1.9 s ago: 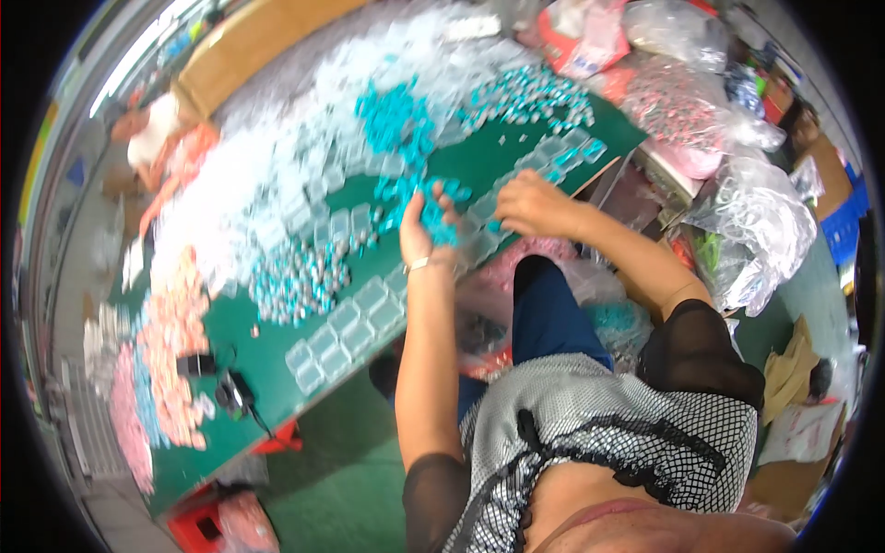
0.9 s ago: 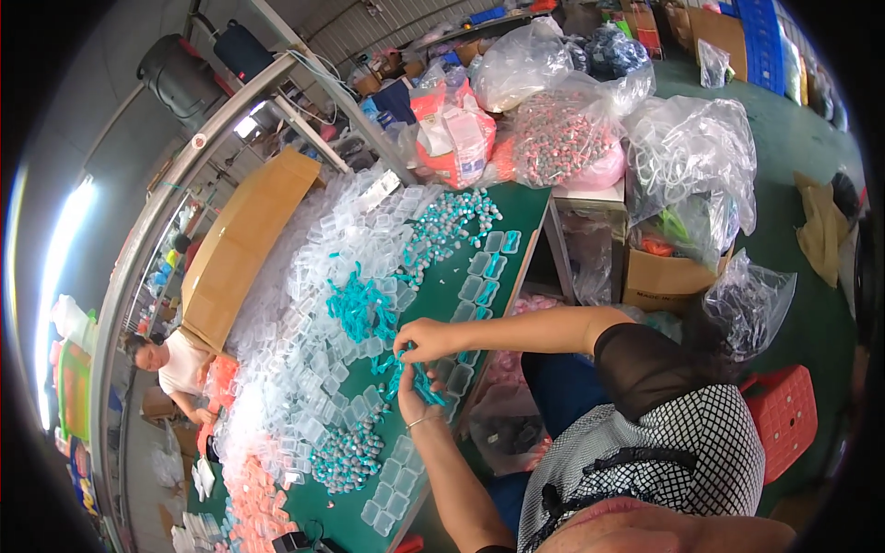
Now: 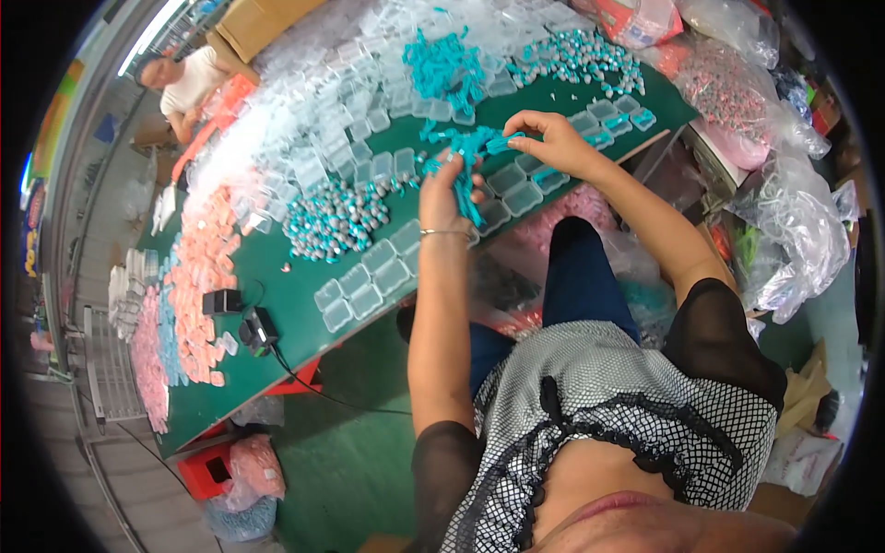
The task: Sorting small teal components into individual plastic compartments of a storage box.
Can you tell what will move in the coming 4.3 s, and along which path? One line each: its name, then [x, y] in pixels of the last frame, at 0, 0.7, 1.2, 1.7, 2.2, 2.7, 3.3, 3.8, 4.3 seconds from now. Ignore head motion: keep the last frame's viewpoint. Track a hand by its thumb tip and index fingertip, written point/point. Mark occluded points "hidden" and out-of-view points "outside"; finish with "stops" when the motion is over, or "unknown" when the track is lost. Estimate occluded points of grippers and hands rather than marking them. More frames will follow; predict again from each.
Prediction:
bunch of teal cords: [465, 182] [457, 190] [446, 197] [434, 211] [433, 213] [429, 215] [403, 232] [405, 241] [389, 255]
coiled teal cord: [503, 141] [519, 196] hidden hidden hidden hidden hidden hidden [515, 201]
coiled teal cord: hidden hidden [455, 175] [486, 213] stops
coiled teal cord: hidden hidden hidden hidden hidden [428, 186] [454, 237] stops
left hand: [455, 153]/[460, 145] [440, 164]/[449, 158] [430, 174]/[445, 166] [423, 183]/[424, 172] [420, 187]/[421, 175] [415, 191]/[424, 181] [388, 206]/[391, 194] [389, 214]/[395, 201] [375, 232]/[379, 216]
right hand: [511, 143]/[507, 134] [517, 187]/[510, 177] [473, 173]/[463, 166] [509, 203]/[500, 197] [496, 218]/[488, 209] [441, 184]/[427, 172] [473, 230]/[467, 223] [464, 225]/[457, 219] [413, 206]/[407, 198]

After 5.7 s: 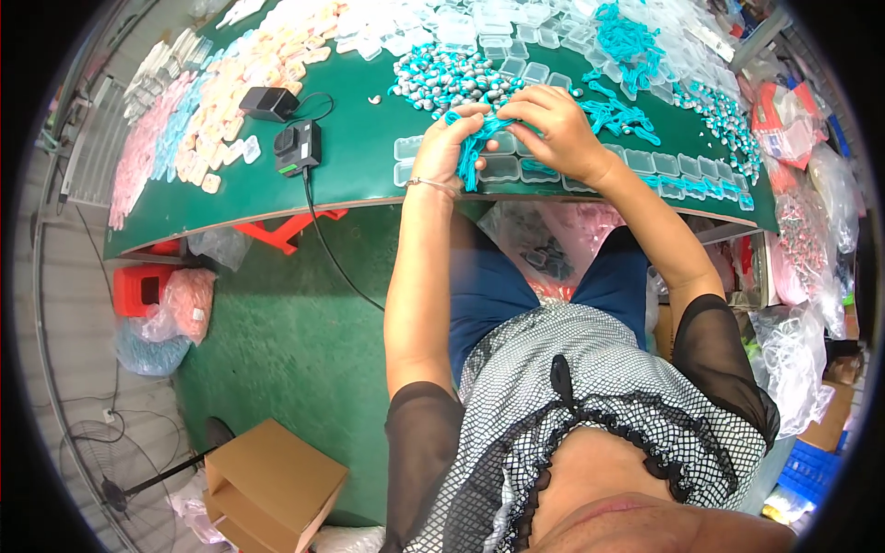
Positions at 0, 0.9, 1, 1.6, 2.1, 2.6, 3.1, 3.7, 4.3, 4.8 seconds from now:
bunch of teal cords: [472, 149] [437, 163] [440, 162] [435, 166] [410, 172] [403, 175] [394, 154] [380, 156] [370, 168] [370, 177]
coiled teal cord: [495, 126] [487, 167] [486, 167] [502, 165] stops
coiled teal cord: hidden hidden hidden [462, 128] [458, 150] [445, 172] [449, 172] stops
coiled teal cord: hidden hidden hidden hidden hidden hidden [405, 169] [392, 137] [402, 142] [401, 169]
left hand: [477, 115]/[485, 108] [443, 129]/[445, 120] [444, 132]/[446, 123] [441, 130]/[446, 123] [413, 132]/[417, 124] [407, 137]/[411, 132] [375, 120]/[385, 115] [352, 132]/[362, 128] [335, 142]/[346, 136] [340, 144]/[351, 137]
right hand: [514, 129]/[506, 116] [500, 172]/[496, 157] [499, 172]/[492, 160] [486, 144]/[480, 126] [467, 147]/[464, 134] [460, 175]/[460, 167] [419, 174]/[411, 157] [412, 138]/[408, 129] [416, 141]/[416, 136] [418, 169]/[415, 156]

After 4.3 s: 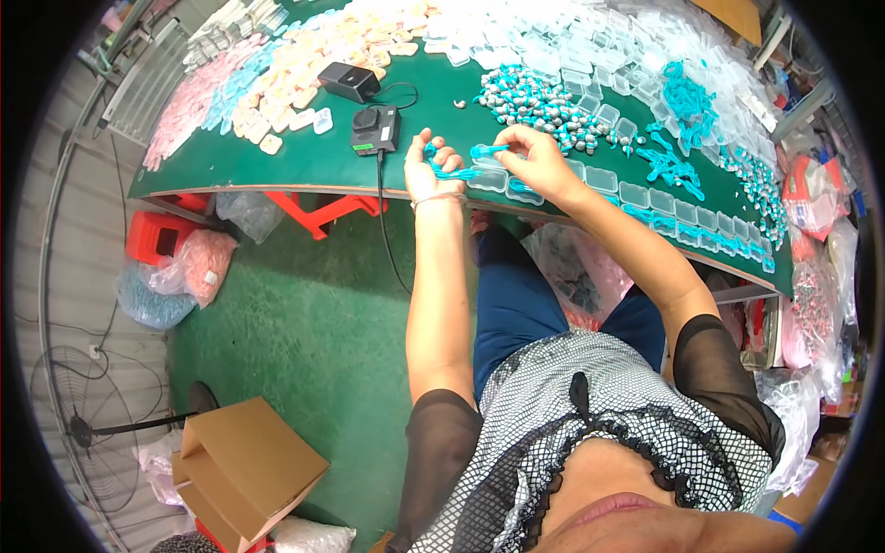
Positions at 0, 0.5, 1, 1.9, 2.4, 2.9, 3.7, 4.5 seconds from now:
bunch of teal cords: [444, 167] [442, 176] [440, 177] [612, 85] [638, 106] stops
coiled teal cord: [487, 149] [479, 174] [472, 176] [489, 174] stops
left hand: [411, 135]/[423, 132] [415, 139]/[426, 135] [424, 137]/[431, 137] [614, 57]/[612, 62] [568, 118]/[568, 113] [408, 166]/[406, 157] [399, 165]/[400, 156] [394, 159]/[393, 151]
right hand: [494, 152]/[494, 148] [487, 179]/[487, 167] [481, 174]/[477, 167] [597, 334]/[594, 329] [619, 324]/[619, 319] [645, 336]/[643, 334] [637, 318]/[632, 318] [636, 319]/[631, 320]

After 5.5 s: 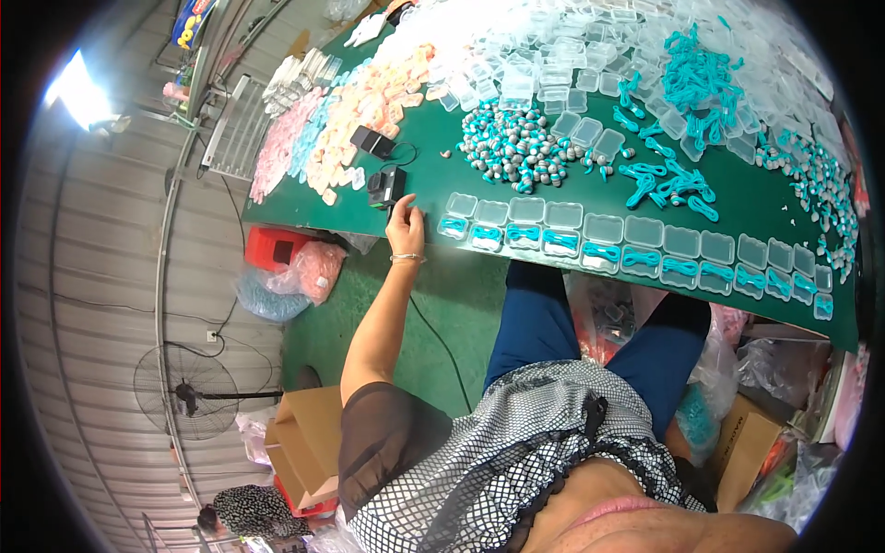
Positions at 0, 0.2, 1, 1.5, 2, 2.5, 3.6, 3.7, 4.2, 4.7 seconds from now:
teal and gray earplug: hidden hidden hidden hidden hidden [472, 134] [458, 163] [461, 163] [461, 162] [459, 182]
teal and gray earplug: hidden hidden hidden hidden hidden hidden [769, 143] [769, 144] [767, 168] [772, 174]
left hand: [416, 209]/[413, 196] [419, 207]/[417, 195] [424, 205]/[424, 194] [456, 243]/[452, 204] [454, 190]/[450, 171] [472, 147]/[464, 141] [460, 167]/[450, 162] [460, 168]/[450, 164] [463, 169]/[454, 164] [453, 192]/[452, 184]
right hand: [694, 352]/[689, 353] [690, 357]/[685, 358] [693, 373]/[688, 374] [716, 373]/[714, 372] [657, 339]/[653, 333] [643, 353]/[641, 347] [766, 162]/[764, 158] [767, 163]/[766, 159] [765, 177]/[767, 175] [770, 177]/[774, 177]

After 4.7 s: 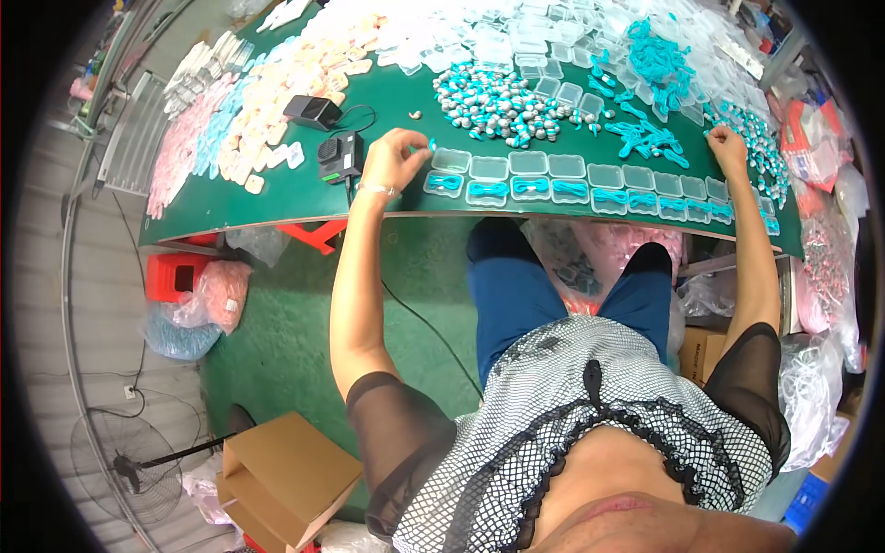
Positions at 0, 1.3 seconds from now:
teal and gray earplug: [430, 145] [432, 184]
teal and gray earplug: [708, 133] [450, 187]
left hand: [423, 156]/[421, 147] [427, 187]/[427, 179]
right hand: [707, 135]/[710, 135] [456, 188]/[454, 182]

